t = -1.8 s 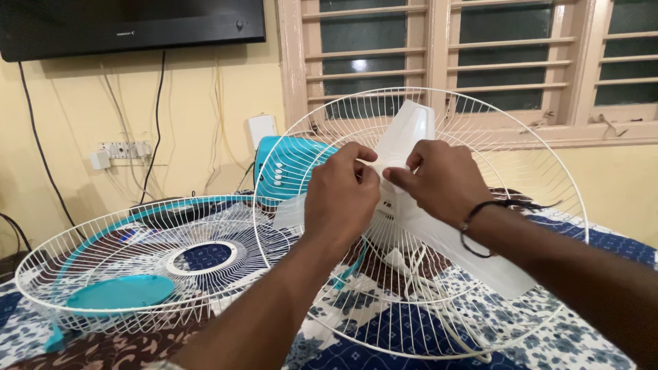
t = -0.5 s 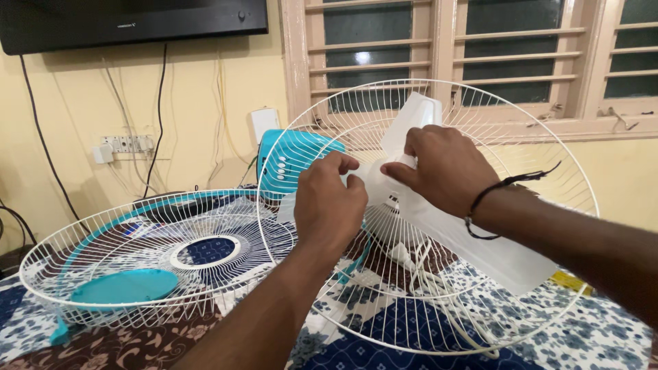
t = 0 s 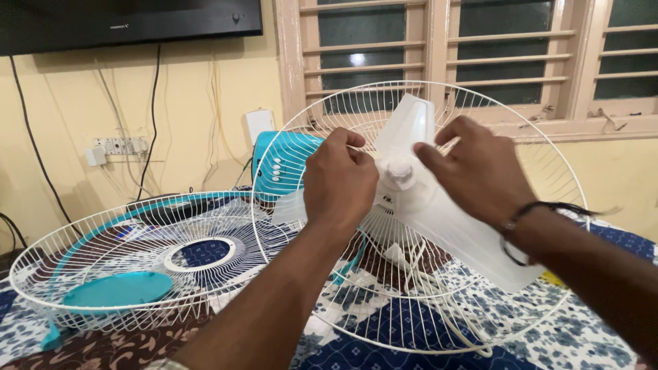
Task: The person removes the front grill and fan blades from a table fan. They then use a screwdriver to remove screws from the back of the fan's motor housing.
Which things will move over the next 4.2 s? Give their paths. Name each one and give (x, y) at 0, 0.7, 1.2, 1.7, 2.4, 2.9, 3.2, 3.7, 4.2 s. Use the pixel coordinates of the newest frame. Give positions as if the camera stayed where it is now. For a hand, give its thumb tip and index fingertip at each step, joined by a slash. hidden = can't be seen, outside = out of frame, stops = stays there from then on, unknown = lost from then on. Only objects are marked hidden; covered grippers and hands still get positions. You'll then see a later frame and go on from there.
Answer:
white round blade cap: (399, 173) (399, 173) (373, 344) (365, 186) (532, 177) (538, 264) (534, 268) (525, 277) (525, 277)
left hand: (362, 156)/(358, 148) (351, 193)/(345, 187) outside/(377, 337) (390, 201)/(357, 147) (497, 207)/(475, 150) (463, 189)/(454, 158) (441, 186)/(435, 159) (402, 187)/(387, 153) (329, 175)/(314, 146)
right hand: (418, 150)/(443, 147) (388, 307)/(384, 296) (391, 284)/(397, 285) (437, 227)/(429, 234) (570, 180)/(550, 188) (571, 271)/(560, 277) (528, 275)/(528, 271) (565, 188)/(570, 178) (425, 162)/(438, 149)

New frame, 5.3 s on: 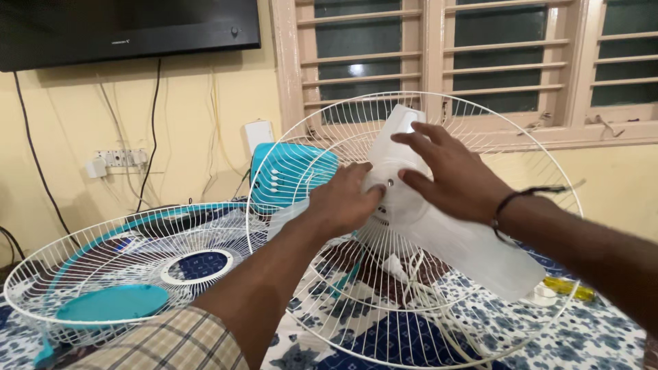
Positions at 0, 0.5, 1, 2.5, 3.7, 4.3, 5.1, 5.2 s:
left hand: (382, 189)/(365, 165) (385, 207)/(367, 205) (375, 191)/(355, 187) (373, 166)/(372, 177) (376, 167)/(362, 177) (378, 163)/(369, 182) (386, 212)/(382, 218) (398, 231)/(390, 224)
right hand: (399, 177)/(394, 137) (384, 164)/(369, 151) (399, 173)/(422, 163) (403, 174)/(424, 190) (404, 173)/(417, 189) (428, 145)/(418, 174) (416, 164)/(417, 189) (417, 167)/(417, 197)

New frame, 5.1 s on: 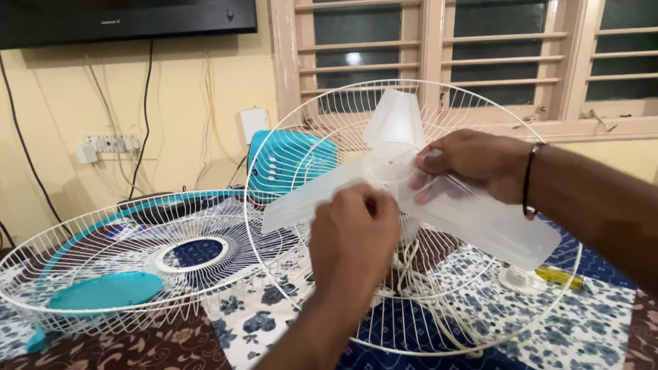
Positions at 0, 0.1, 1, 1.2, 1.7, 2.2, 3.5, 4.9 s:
translucent three-blade fan propeller: (392, 168) (392, 170) (399, 162) (400, 158) (409, 139) (412, 154) (377, 170) (315, 213)
left hand: (383, 203)/(379, 209) (395, 222)/(387, 215) (389, 197)/(375, 182) (388, 192)/(373, 182) (391, 185)/(385, 178) (362, 217)/(356, 201) (362, 133)/(349, 170) (301, 205)/(300, 232)
right hand: (413, 155)/(414, 181) (414, 158)/(414, 189) (417, 158)/(415, 186) (418, 156)/(416, 182) (423, 130)/(424, 160) (437, 150)/(432, 182) (451, 186)/(454, 205) (411, 206)/(424, 220)

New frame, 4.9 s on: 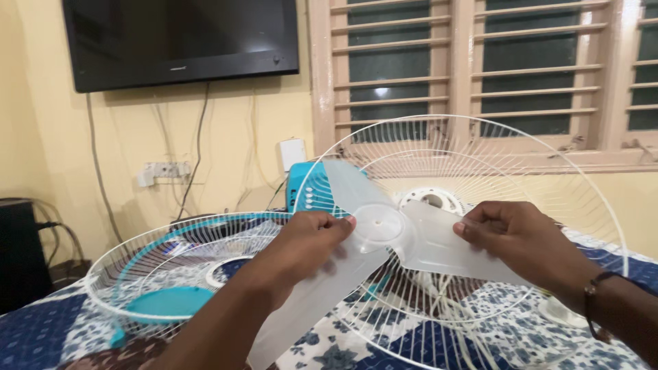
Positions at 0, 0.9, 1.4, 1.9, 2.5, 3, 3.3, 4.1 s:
translucent three-blade fan propeller: (377, 227) (185, 225) (227, 254) (242, 253) (262, 264) stops
left hand: (352, 221)/(348, 246) (186, 232)/(186, 224) (229, 251)/(226, 252) (236, 261)/(214, 257) (285, 245)/(256, 210) (388, 206)/(357, 153) (411, 206)/(390, 176) (445, 224)/(431, 179)
right hand: (453, 225)/(465, 239) (353, 239)/(357, 220) (314, 256)/(320, 249) (338, 247)/(345, 226) (308, 281)/(318, 222) (420, 247)/(440, 199) (476, 234)/(494, 201) (468, 269)/(476, 230)

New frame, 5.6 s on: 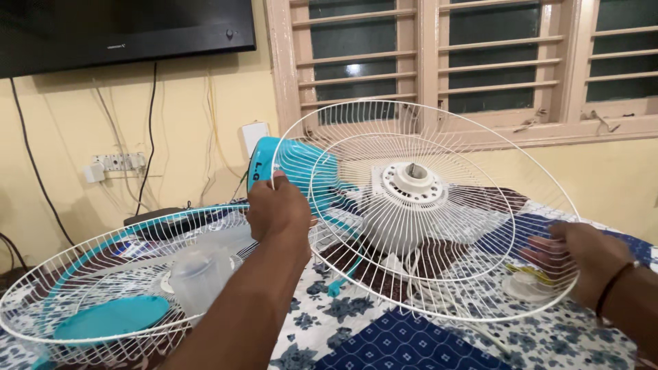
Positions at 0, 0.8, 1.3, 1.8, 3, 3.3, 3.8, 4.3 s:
teal table fan body with rear grill: (399, 203) (391, 204) (416, 195) (413, 193) (421, 190) (425, 194) (427, 194) (422, 190)
white front grill with teal badge: (152, 277) (152, 277) (152, 277) (158, 290) (143, 267) stops
left hand: (276, 174)/(285, 192) (262, 195)/(275, 206) (331, 192)/(316, 202) (313, 271)/(305, 264) (323, 189)/(328, 212) (357, 221)/(354, 217) (363, 201)/(370, 212) (319, 213)/(321, 221)
right hand: (553, 232)/(545, 236) (478, 268)/(454, 276) (531, 247)/(515, 257) (530, 225)/(517, 233) (562, 239)/(550, 240) (564, 227)/(562, 238) (384, 291)/(380, 210) (435, 265)/(387, 226)

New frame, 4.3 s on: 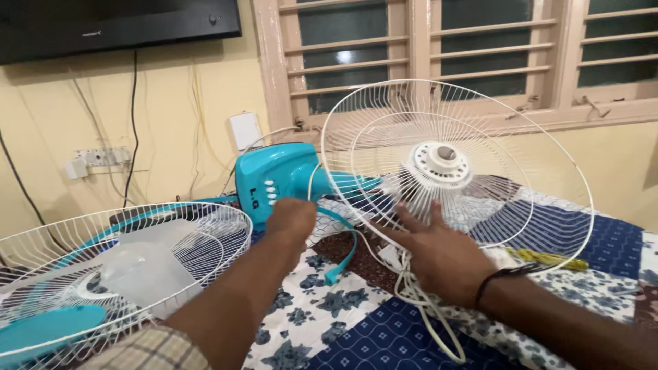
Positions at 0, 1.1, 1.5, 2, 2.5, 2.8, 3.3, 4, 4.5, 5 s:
teal table fan body with rear grill: (416, 183) (396, 182) (391, 186) (404, 194) (400, 191) (399, 194) (418, 199) (408, 204) (387, 205) (393, 199)
left hand: (310, 207)/(312, 215) (285, 186)/(257, 189) (315, 191)/(285, 186) (280, 175)/(278, 183) (291, 156)/(304, 167) (291, 171)/(310, 178) (303, 149)/(301, 156) (317, 163)/(329, 182) (301, 166)/(321, 185) (332, 176)/(323, 194)
right hand: (429, 260)/(380, 220) (419, 213)/(406, 187) (427, 183)/(426, 169) (448, 212)/(454, 183) (306, 229)/(368, 171) (314, 242)/(349, 191) (399, 243)/(411, 192) (427, 244)/(427, 189) (430, 215)/(415, 168) (440, 172)/(440, 155)

